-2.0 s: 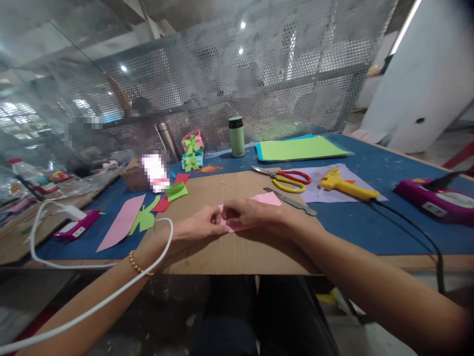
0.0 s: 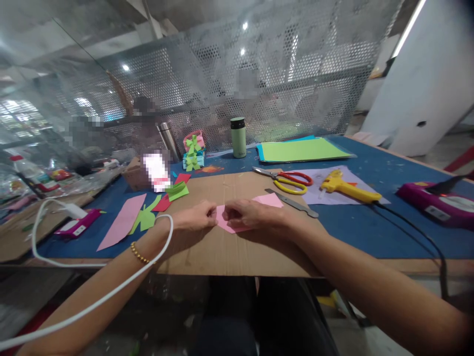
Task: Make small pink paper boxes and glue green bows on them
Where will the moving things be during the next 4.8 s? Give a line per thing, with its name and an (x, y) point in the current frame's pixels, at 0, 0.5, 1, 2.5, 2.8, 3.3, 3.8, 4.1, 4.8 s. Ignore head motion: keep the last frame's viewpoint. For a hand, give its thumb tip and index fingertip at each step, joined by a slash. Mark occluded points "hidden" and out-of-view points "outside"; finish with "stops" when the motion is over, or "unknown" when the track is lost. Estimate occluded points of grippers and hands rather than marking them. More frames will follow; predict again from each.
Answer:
left hand: (214, 223)/(210, 221) (223, 226)/(222, 224) (230, 243)/(224, 225) (241, 223)/(230, 216) (239, 223)/(230, 216) (240, 222)/(230, 216) (239, 224)/(229, 216) (229, 224)/(228, 220) (256, 257)/(244, 228)
right hand: (232, 224)/(228, 221) (233, 224)/(227, 221) (232, 232)/(232, 231) (254, 222)/(267, 213) (259, 218)/(269, 213) (254, 218)/(267, 212) (254, 219)/(267, 213) (260, 218)/(267, 215) (259, 241)/(256, 240)

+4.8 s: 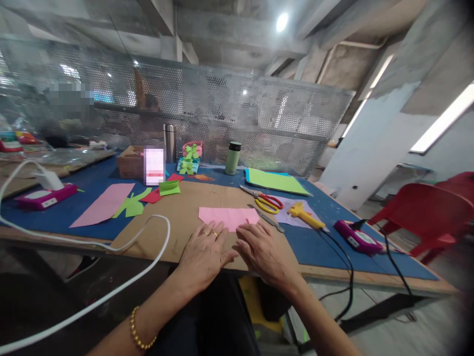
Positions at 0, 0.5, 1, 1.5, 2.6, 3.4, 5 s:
creased pink paper sheet: (227, 219) (230, 222) (228, 222) (228, 220) (230, 222) (232, 224) (230, 190)
left hand: (236, 253)/(228, 230) (232, 253)/(227, 232) (233, 255)/(231, 234) (248, 260)/(236, 234) (237, 257)/(225, 231) (221, 236)/(217, 213) unknown
right hand: (240, 240)/(237, 241) (251, 235)/(247, 232) (241, 244)/(245, 239) (238, 247)/(244, 238) (237, 248)/(238, 234) unknown

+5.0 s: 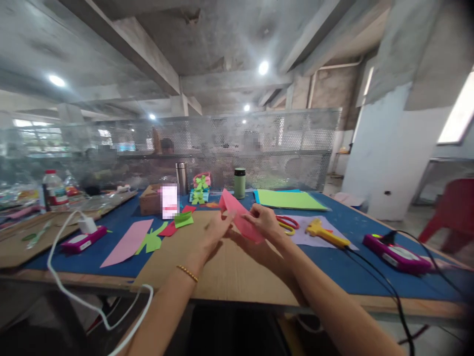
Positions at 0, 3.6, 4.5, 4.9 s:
creased pink paper sheet: (239, 216) (232, 233) (238, 217) (240, 218)
right hand: (243, 214)/(254, 220) (239, 237)/(236, 226) (257, 210)/(261, 217) (260, 209)/(265, 217)

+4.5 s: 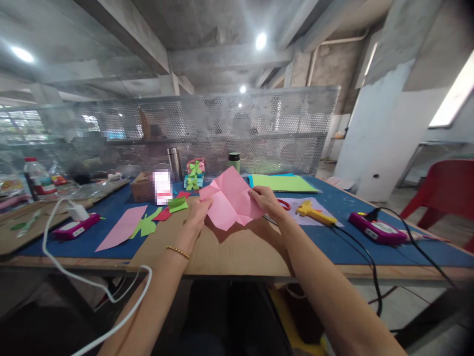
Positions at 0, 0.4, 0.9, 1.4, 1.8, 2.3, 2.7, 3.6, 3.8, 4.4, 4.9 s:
creased pink paper sheet: (231, 200) (232, 201) (234, 203) (233, 205) (234, 205) (233, 212) (233, 211) (234, 206) (239, 200) (235, 198) (233, 212)
right hand: (249, 192)/(253, 199) (252, 192)/(257, 199) (252, 196)/(255, 200) (248, 189)/(254, 197) (248, 189)/(253, 198) (250, 190)/(255, 200) (253, 189)/(258, 198) (257, 186)/(262, 195) (263, 183)/(266, 194) (261, 184)/(264, 195) (252, 188)/(261, 197)

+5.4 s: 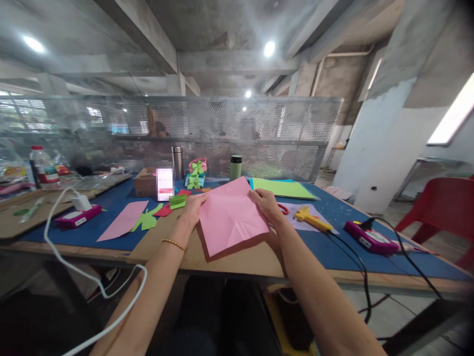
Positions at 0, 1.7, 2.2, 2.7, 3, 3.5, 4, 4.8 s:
creased pink paper sheet: (232, 215) (227, 248) (222, 229) (224, 217) (224, 221) (227, 224) (226, 223) (231, 224)
left hand: (212, 194)/(210, 193) (211, 209)/(212, 202) (194, 212)/(180, 203) (209, 201)/(205, 205) (210, 216)/(207, 210) (209, 226)/(213, 214) (213, 195)/(214, 205) (224, 223)/(222, 199)
right hand: (250, 191)/(258, 200) (238, 221)/(241, 220) (236, 209)/(240, 205) (242, 198)/(245, 197) (241, 203)/(243, 198) (239, 211)/(238, 204) (241, 217)/(239, 205) (241, 216)/(237, 206)

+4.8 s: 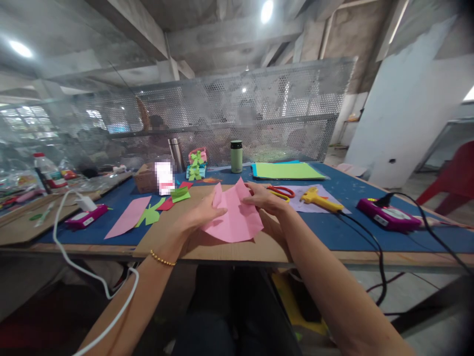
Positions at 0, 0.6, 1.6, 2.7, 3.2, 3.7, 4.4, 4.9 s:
creased pink paper sheet: (233, 213) (230, 212) (235, 215) (230, 219) (228, 229) (226, 225) (230, 231) (233, 231)
yellow hot glue gun: (320, 201) (320, 201) (320, 201) (320, 201) (319, 197) (321, 199) (267, 173) (247, 191)
left hand: (225, 213)/(222, 189) (213, 225)/(200, 199) (224, 207)/(218, 214) (230, 211)/(227, 211) (216, 208)/(215, 209) (211, 202)/(215, 206) (215, 204)/(215, 213) (214, 204)/(215, 210)

